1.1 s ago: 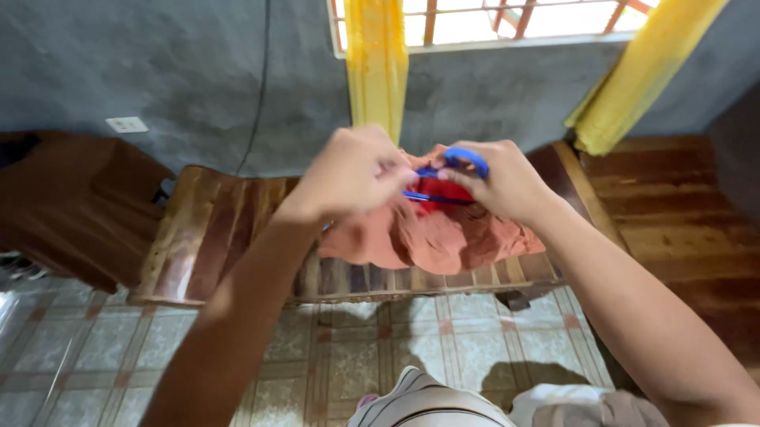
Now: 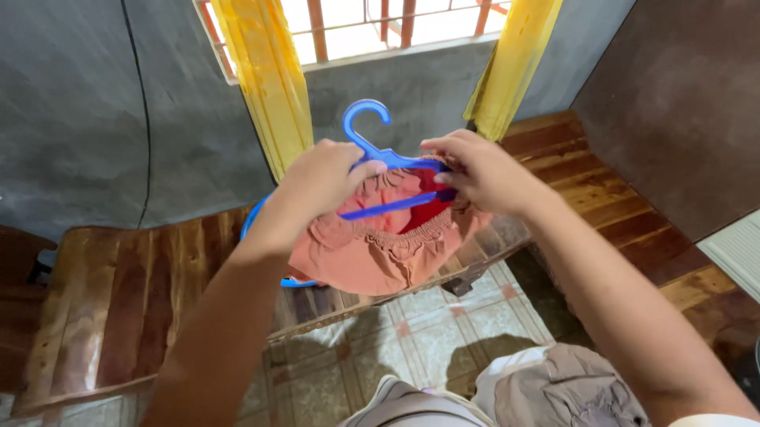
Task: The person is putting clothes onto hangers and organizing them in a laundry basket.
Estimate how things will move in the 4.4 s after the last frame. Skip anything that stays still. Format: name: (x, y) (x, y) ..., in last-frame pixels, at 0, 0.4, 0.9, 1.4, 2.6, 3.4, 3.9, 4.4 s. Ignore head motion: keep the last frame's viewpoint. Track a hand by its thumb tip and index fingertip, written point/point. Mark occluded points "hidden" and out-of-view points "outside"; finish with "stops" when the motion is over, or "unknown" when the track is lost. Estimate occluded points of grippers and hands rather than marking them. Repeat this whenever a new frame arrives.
blue plastic hanger: (382, 166) (368, 148) (369, 122) (358, 87) (397, 223) (517, 280) (661, 358) (621, 275)
salmon orange garment: (382, 237) (349, 229) (385, 200) (377, 159) (395, 297) (495, 357) (592, 402) (597, 297)
left hand: (383, 168)/(355, 175) (366, 147)/(350, 161) (366, 126)/(346, 131) (364, 81)/(336, 89) (331, 259)/(354, 258) (499, 296)/(509, 302) (617, 359)/(626, 373) (596, 269)/(604, 277)
right hand: (439, 176)/(427, 148) (470, 136)/(480, 127) (479, 109)/(482, 108) (491, 164)/(520, 129) (405, 254)/(434, 271) (501, 331)/(505, 315) (676, 344)/(653, 364) (649, 260)/(628, 271)

